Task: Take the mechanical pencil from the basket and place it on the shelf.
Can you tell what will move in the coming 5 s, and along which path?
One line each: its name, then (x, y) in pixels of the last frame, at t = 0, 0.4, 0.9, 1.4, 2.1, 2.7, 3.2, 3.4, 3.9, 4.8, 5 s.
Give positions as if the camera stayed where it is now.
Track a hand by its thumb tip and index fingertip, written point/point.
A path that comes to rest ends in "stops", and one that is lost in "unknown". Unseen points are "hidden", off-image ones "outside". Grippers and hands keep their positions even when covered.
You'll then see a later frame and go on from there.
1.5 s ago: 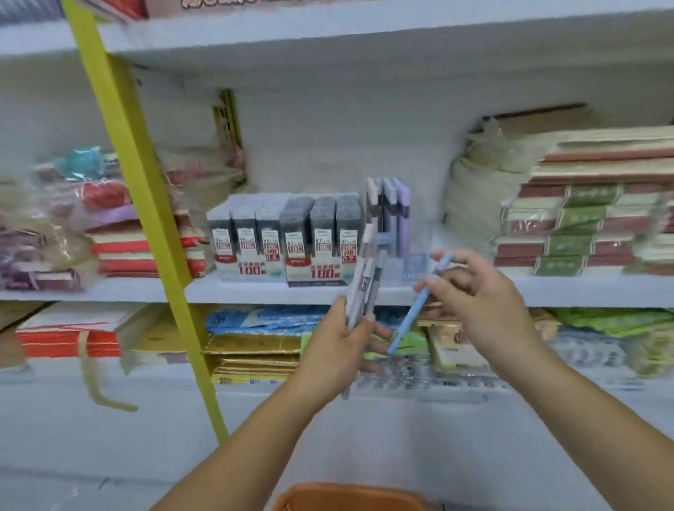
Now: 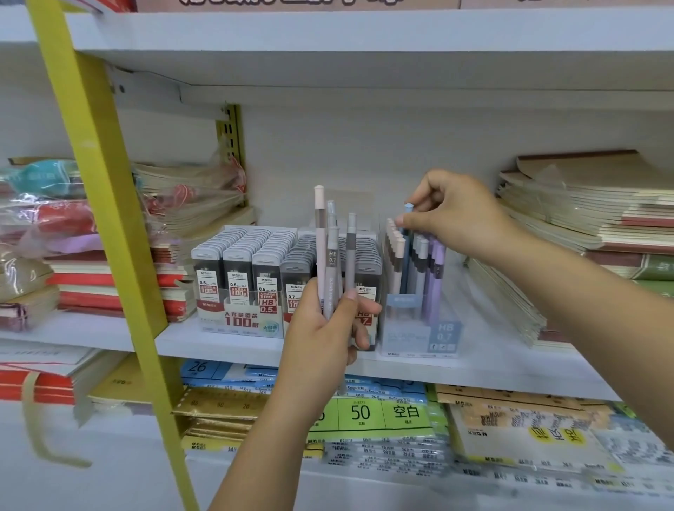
light blue mechanical pencil: (406, 250) (405, 268) hidden hidden hidden hidden hidden hidden hidden hidden hidden
gray mechanical pencil: (350, 263) (348, 264) (365, 256) (482, 180) (448, 257) hidden hidden hidden hidden hidden hidden
gray mechanical pencil: hidden hidden (352, 244) (366, 235) (375, 240) (396, 238) (490, 199) (456, 245) (445, 268) hidden hidden
gray mechanical pencil: hidden hidden hidden hidden hidden (377, 249) (374, 250) (370, 250) (379, 253) (496, 213) (467, 249)
pale pink mechanical pencil: (321, 242) (319, 245) (329, 234) (346, 228) (357, 231) (366, 229) (365, 231) (360, 231) (360, 234) (375, 235) (378, 238)
gray mechanical pencil: (332, 281) (329, 283) (336, 273) (350, 262) (360, 265) (364, 265) (361, 266) (357, 268) (364, 270) stops
left hand: (351, 289)/(356, 287) (347, 290)/(354, 288) (363, 281)/(370, 274) (372, 272)/(378, 275) (377, 278)/(383, 274) (392, 281)/(400, 274) (384, 269)/(390, 284) (376, 279)/(391, 277) (382, 279)/(395, 271) (383, 279)/(409, 276) (384, 281)/(408, 283)
right hand: (394, 222)/(413, 210) (393, 224)/(408, 226) (388, 214)/(380, 199) (510, 133)/(534, 105) (446, 233)/(455, 222) (413, 206)/(411, 183) (502, 169)/(519, 138) (456, 216)/(453, 194) (444, 245)/(448, 228) (515, 173)/(527, 149) (469, 220)/(472, 199)

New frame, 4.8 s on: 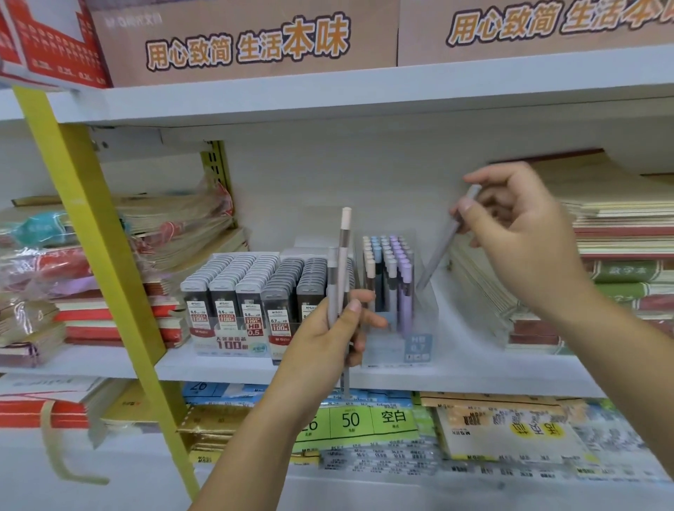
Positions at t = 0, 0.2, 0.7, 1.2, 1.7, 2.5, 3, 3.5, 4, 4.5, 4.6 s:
gray mechanical pencil: (448, 238) (428, 269) (416, 285) hidden hidden hidden hidden hidden hidden hidden hidden
pale pink mechanical pencil: (343, 261) (348, 263) (345, 262) (364, 273) (407, 246) (372, 292) (371, 295) stops
gray mechanical pencil: hidden hidden hidden (361, 336) (330, 325) (328, 327) (336, 345) (386, 255) (383, 259) (400, 293) (399, 294)
gray mechanical pencil: (333, 295) (336, 296) (333, 296) (348, 302) (318, 306) (319, 317) (329, 307) (320, 301) (332, 298) stops
left hand: (353, 302)/(377, 297) (355, 303)/(378, 302) (353, 302)/(374, 297) (375, 317)/(400, 311) (339, 316)/(358, 314) (338, 324)/(352, 311) (359, 319)/(383, 319) (350, 313)/(354, 302) (336, 311)/(345, 316) (339, 313)/(350, 312) (337, 312)/(349, 312)
right hand: (462, 200)/(468, 180) (429, 242)/(428, 224) (413, 258)/(414, 239) (392, 238)/(386, 214) (418, 214)/(420, 194) (362, 271)/(373, 253) (349, 293)/(337, 280) (394, 212)/(392, 211) (392, 216)/(387, 216) (397, 256)/(393, 253) (397, 255)/(394, 250)

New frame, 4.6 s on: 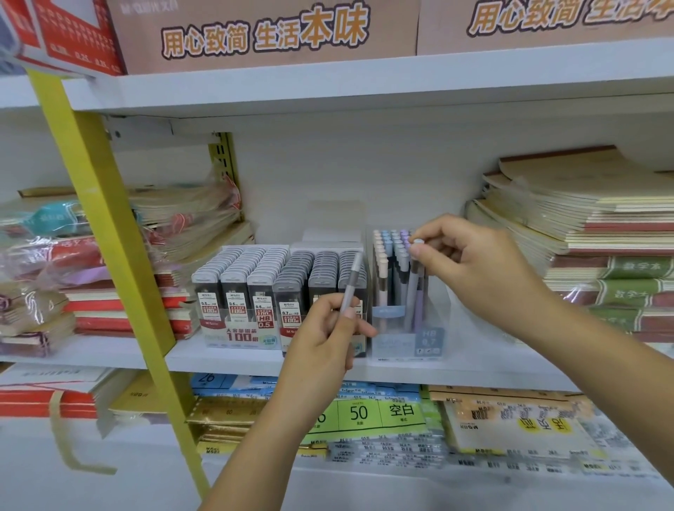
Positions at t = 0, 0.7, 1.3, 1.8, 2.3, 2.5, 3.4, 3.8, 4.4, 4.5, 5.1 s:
gray mechanical pencil: (350, 292) (412, 266) (433, 278) (432, 282) (429, 287) (427, 290) hidden hidden hidden hidden hidden
left hand: (350, 305)/(361, 305) (389, 307)/(395, 299) (375, 320)/(375, 297) (375, 321)/(374, 298) (374, 322)/(375, 299) (374, 322)/(374, 298) outside outside outside outside outside
right hand: (411, 248)/(408, 243) (429, 230)/(431, 207) (427, 259)/(429, 244) (425, 260)/(434, 243) (422, 275)/(431, 259) (428, 279)/(423, 254) outside outside outside outside outside

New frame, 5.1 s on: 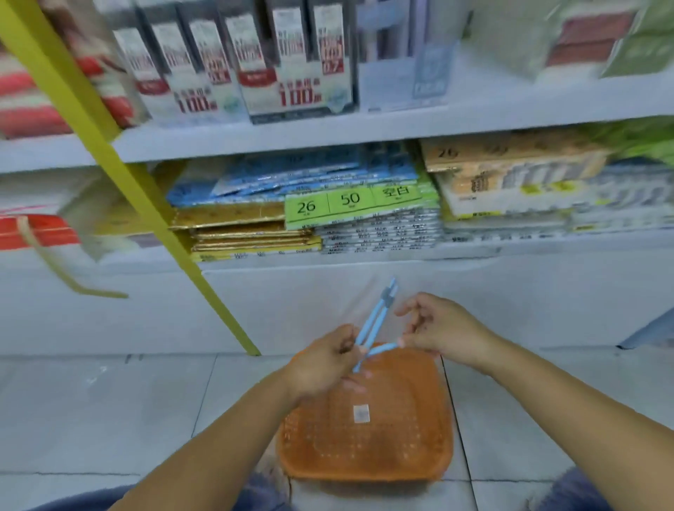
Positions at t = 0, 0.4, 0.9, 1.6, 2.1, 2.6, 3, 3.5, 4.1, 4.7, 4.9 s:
light blue mechanical pencil: (392, 346) (424, 198) outside outside outside outside outside outside hidden hidden hidden
light blue mechanical pencil: (379, 321) (388, 187) outside outside outside outside outside outside outside outside outside
light blue mechanical pencil: (371, 320) (367, 180) outside outside outside outside outside outside outside outside outside
left hand: (365, 347)/(366, 347) (369, 225)/(375, 224) outside outside outside outside outside (293, 2)/outside (302, 3)/outside (301, 18)/(317, 6) (303, 22)/(318, 9)
right hand: (400, 347)/(398, 320) (444, 170)/(459, 132) outside outside outside outside outside outside outside outside outside

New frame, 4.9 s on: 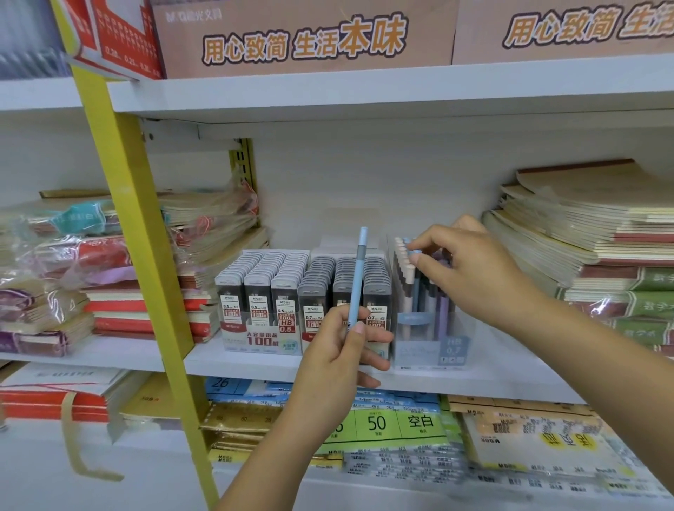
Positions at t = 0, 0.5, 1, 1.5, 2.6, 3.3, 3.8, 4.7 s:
light blue mechanical pencil: (358, 276) (389, 275) (437, 269) (421, 296) hidden hidden hidden hidden
left hand: (359, 320)/(371, 314) (379, 319)/(393, 312) (415, 333)/(383, 261) (409, 339)/(378, 273) (361, 333)/(340, 270) (356, 313)/(345, 261) (293, 298)/(281, 255) (271, 286)/(279, 264)
right hand: (411, 254)/(409, 252) (422, 226)/(421, 191) (435, 250)/(447, 219) (415, 274)/(422, 251) (401, 339)/(408, 273) (390, 283)/(398, 240) (310, 296)/(310, 254) (325, 303)/(334, 261)

